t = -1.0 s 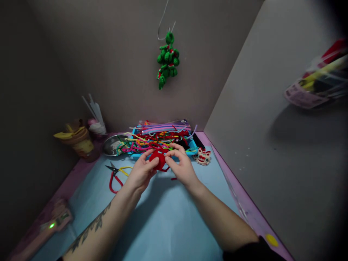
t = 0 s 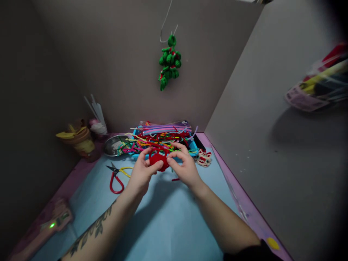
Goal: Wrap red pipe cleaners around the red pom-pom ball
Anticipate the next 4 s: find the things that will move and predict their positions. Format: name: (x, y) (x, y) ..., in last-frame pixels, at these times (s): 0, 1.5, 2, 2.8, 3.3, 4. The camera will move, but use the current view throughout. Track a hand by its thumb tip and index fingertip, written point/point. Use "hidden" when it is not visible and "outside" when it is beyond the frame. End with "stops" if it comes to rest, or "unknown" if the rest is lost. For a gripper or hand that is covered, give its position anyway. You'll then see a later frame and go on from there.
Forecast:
red ball with red pipe cleaners: (159, 161) (160, 164) (157, 164) (160, 166) (159, 164) (165, 153)
left hand: (164, 161)/(153, 149) (165, 165)/(156, 149) (165, 164)/(154, 148) (167, 167)/(158, 150) (168, 167)/(155, 150) (150, 151)/(142, 143)
right hand: (168, 158)/(168, 160) (168, 163)/(167, 164) (166, 161)/(165, 163) (168, 164)/(169, 169) (167, 164)/(168, 169) (175, 152)/(174, 155)

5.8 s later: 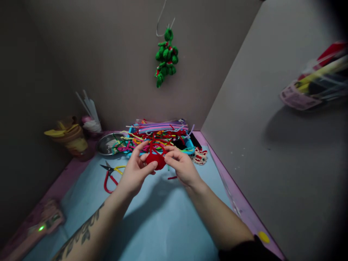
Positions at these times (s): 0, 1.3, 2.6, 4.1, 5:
red ball with red pipe cleaners: (156, 159) (155, 160) (169, 183) (167, 154) (155, 162)
left hand: (159, 161)/(148, 142) (158, 160)/(147, 146) (162, 174)/(167, 176) (159, 158)/(152, 149) (156, 160)/(147, 141)
right hand: (163, 158)/(164, 161) (169, 161)/(161, 158) (165, 168)/(168, 174) (182, 148)/(178, 153) (162, 161)/(163, 164)

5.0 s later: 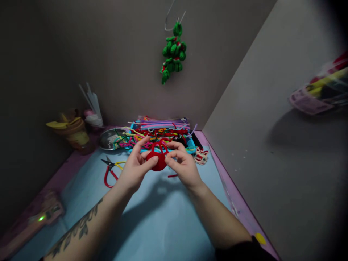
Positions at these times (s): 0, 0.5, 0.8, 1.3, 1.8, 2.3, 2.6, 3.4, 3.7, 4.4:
red ball with red pipe cleaners: (157, 159) (158, 164) (157, 166) (168, 148) (165, 149) (164, 148) (160, 150) (159, 150) (155, 148) (160, 150)
left hand: (159, 157)/(150, 138) (162, 161)/(155, 141) (162, 163)/(154, 141) (160, 157)/(157, 158) (160, 158)/(158, 160) (160, 156)/(146, 140) (166, 161)/(149, 141) (163, 159)/(143, 139) (159, 155)/(140, 137) (164, 160)/(158, 151)
right hand: (165, 158)/(165, 161) (164, 162)/(165, 163) (161, 163)/(163, 168) (177, 146)/(174, 152) (174, 152)/(172, 158) (173, 149)/(170, 153) (169, 152)/(168, 156) (167, 154)/(165, 159) (170, 151)/(170, 151) (167, 155)/(166, 154)

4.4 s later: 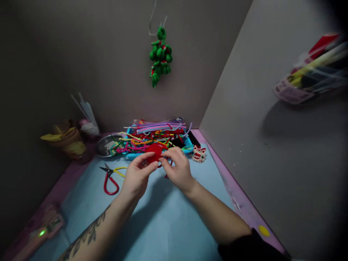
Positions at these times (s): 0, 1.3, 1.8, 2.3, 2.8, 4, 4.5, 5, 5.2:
red ball with red pipe cleaners: (155, 153) (141, 148) (157, 156) (158, 156) (156, 155) (148, 152) (142, 147) (147, 152) (149, 154)
left hand: (159, 163)/(153, 154) (144, 153)/(137, 147) (158, 164)/(152, 156) (159, 166)/(154, 156) (157, 164)/(151, 155) (151, 158)/(144, 151) (145, 155)/(138, 149) (152, 158)/(149, 154) (154, 159)/(148, 154)
right hand: (162, 158)/(161, 156) (165, 152)/(171, 159) (174, 153)/(175, 152) (167, 157)/(170, 156) (168, 161)/(163, 149) (155, 181)/(152, 182) (183, 146)/(184, 147) (153, 167)/(154, 165) (157, 166)/(155, 165)

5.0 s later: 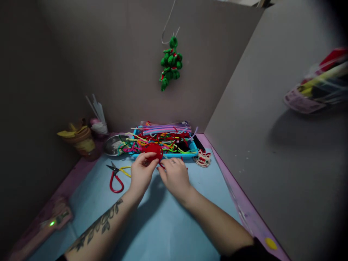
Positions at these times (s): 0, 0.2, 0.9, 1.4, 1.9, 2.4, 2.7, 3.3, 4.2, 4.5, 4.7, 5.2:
red ball with red pipe cleaners: (154, 152) (156, 154) (154, 153) (154, 152) (155, 152) (159, 154) (160, 154) (162, 155) (160, 156) stops
right hand: (159, 168)/(160, 166) (163, 167)/(161, 166) (160, 164)/(157, 159) (163, 162)/(159, 158) (165, 167)/(157, 160) (168, 161)/(165, 159) (167, 158)/(166, 159) (167, 159)/(165, 161) (166, 158)/(166, 158) (165, 158)/(165, 156) (165, 159)/(165, 158) (163, 157)/(164, 159)

